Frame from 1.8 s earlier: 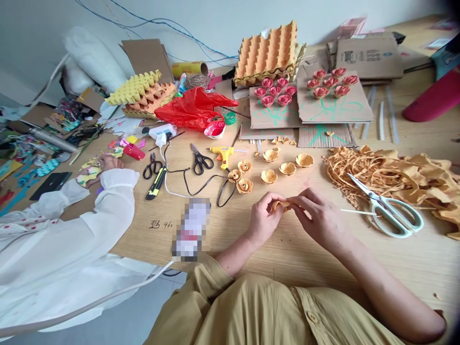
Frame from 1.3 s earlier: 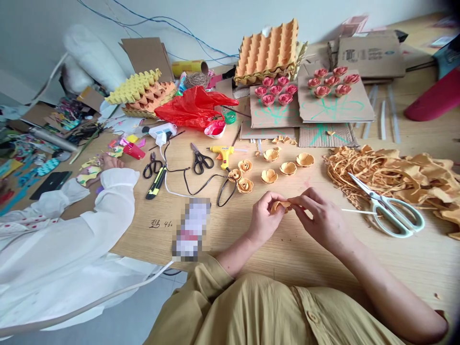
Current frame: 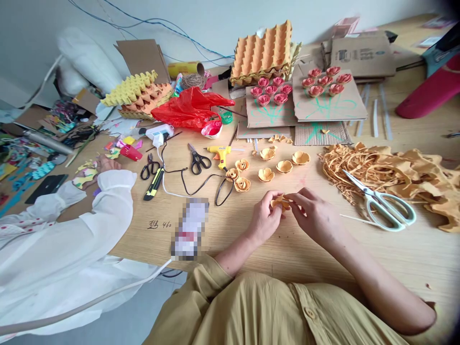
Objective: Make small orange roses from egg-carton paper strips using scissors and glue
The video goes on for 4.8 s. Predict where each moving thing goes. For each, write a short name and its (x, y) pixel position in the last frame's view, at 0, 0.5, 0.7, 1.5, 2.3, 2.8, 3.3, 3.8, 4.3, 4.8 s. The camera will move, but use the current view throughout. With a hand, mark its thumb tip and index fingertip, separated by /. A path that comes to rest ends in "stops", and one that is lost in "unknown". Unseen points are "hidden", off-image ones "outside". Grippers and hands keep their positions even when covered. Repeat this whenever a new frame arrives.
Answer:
thin wooden stick: (344, 216) (345, 214) (344, 213) (352, 207) (343, 209) stops
left hand: (283, 202)/(285, 196) (283, 203)/(284, 199) (283, 203)/(284, 200) (288, 202)/(284, 202) (284, 203)/(284, 204) stops

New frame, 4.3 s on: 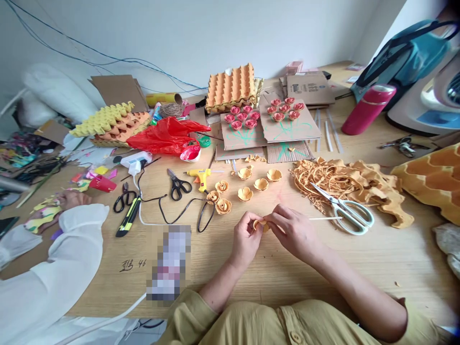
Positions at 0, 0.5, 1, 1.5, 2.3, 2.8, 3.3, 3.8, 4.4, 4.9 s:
left hand: (262, 222)/(262, 223) (265, 223)/(262, 224) (263, 219)/(263, 213) (269, 225)/(268, 212) (262, 224)/(266, 219) (264, 224)/(265, 218) (264, 223)/(264, 217) (265, 223)/(266, 223) stops

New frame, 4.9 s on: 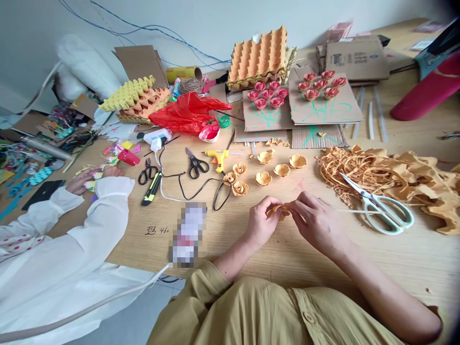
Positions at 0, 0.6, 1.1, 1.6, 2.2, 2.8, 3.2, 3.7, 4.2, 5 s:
thin wooden stick: (342, 211) (342, 213) (341, 212) (337, 211) (338, 211) (360, 217) (354, 217) (348, 216) (351, 217) (352, 217)
orange paper petal piece: (279, 211) (279, 210) (279, 209) (278, 209) (276, 207) (269, 204) (273, 212) stops
left hand: (285, 207)/(284, 209) (285, 206)/(283, 208) (284, 207)/(283, 208) (280, 208)/(280, 208) (279, 206)/(277, 205) (270, 206)/(273, 197) (270, 210)/(275, 210) (267, 205)/(270, 203) (264, 205)/(265, 205) (263, 206)/(265, 207)
right hand: (290, 209)/(287, 211) (289, 208)/(286, 209) (289, 209)/(284, 207) (288, 208)/(284, 210) (289, 207)/(283, 209) (302, 206)/(299, 207) (300, 205)/(299, 210) (296, 206)/(295, 211) (298, 206)/(297, 210) (300, 207)/(299, 211)

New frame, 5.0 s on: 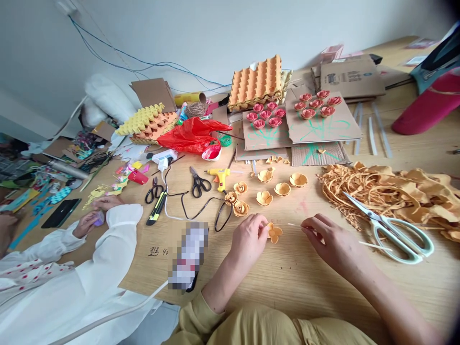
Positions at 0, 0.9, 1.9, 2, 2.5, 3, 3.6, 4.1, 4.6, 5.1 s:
thin wooden stick: (362, 242) (336, 246) (363, 247) (363, 246) (346, 241) (344, 240) (348, 239) (363, 242) (368, 244) (308, 209)
orange paper petal piece: (274, 233) (271, 234) (292, 223) (291, 222) (281, 225) (281, 226) (268, 205) stops
orange paper petal cup: (264, 198) (264, 198) (268, 202) (273, 211) (278, 226) (278, 227) (267, 207) stops
orange paper petal piece: (282, 189) (282, 189) (282, 189) (282, 189) (282, 189) (282, 189) (282, 189) (286, 189) (287, 187) (299, 215)
left hand: (265, 228)/(268, 229) (256, 227)/(257, 233) (269, 209)/(273, 196) (273, 217)/(278, 202) (283, 234)/(286, 215) (284, 236)/(284, 215) (271, 214)/(270, 198) (288, 198)/(288, 190) (286, 192)/(287, 195) (290, 223)/(297, 222)
right hand: (304, 229)/(304, 233) (277, 234)/(288, 238) (301, 218)/(309, 228) (301, 217)/(309, 228) (289, 220)/(298, 230) (289, 221)/(294, 228) (291, 218)/(296, 222) (311, 212)/(305, 214) (309, 215)/(304, 216) (313, 215)/(313, 220)

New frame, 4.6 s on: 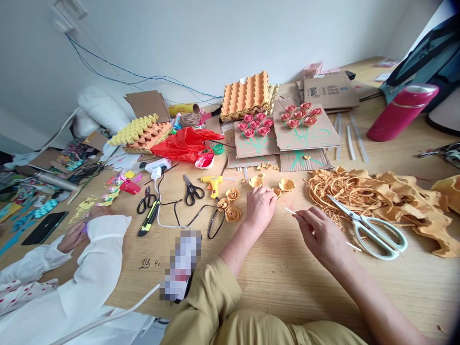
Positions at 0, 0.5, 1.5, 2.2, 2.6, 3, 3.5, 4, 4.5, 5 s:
thin wooden stick: (349, 243) (295, 212) (288, 223) (288, 223) (348, 248) (345, 248) (342, 247) (341, 242) (340, 238) (340, 237)
orange paper petal piece: (276, 193) (287, 219) (287, 226) (278, 222) (281, 223) (279, 228) stops
left hand: (275, 197)/(277, 200) (280, 227)/(287, 226) (283, 234)/(292, 233) (284, 229)/(281, 215) (282, 231)/(282, 215) (277, 229)/(283, 217) (280, 228)/(279, 216) (282, 229)/(280, 218) (281, 228)/(281, 220) (281, 227)/(282, 227)
right hand: (296, 218)/(293, 220) (299, 218)/(300, 223) (290, 226)/(292, 229) (292, 225)/(293, 229) (293, 227)/(286, 222) (290, 229)/(284, 227) stops

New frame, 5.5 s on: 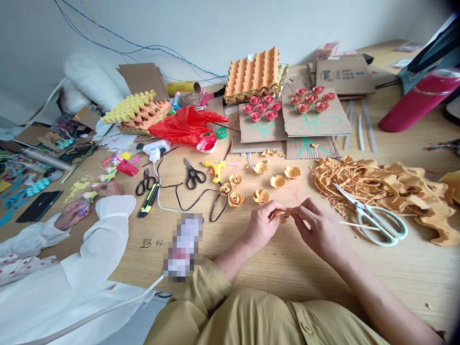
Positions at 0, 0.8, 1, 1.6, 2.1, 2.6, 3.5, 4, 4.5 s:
left hand: (285, 214)/(287, 214) (284, 212)/(285, 211) (284, 213)/(284, 214) (285, 213)/(287, 213) (286, 214)/(288, 212) (288, 214)/(285, 212) (287, 213)/(286, 212) (283, 212)/(285, 207) (285, 215)/(284, 205)

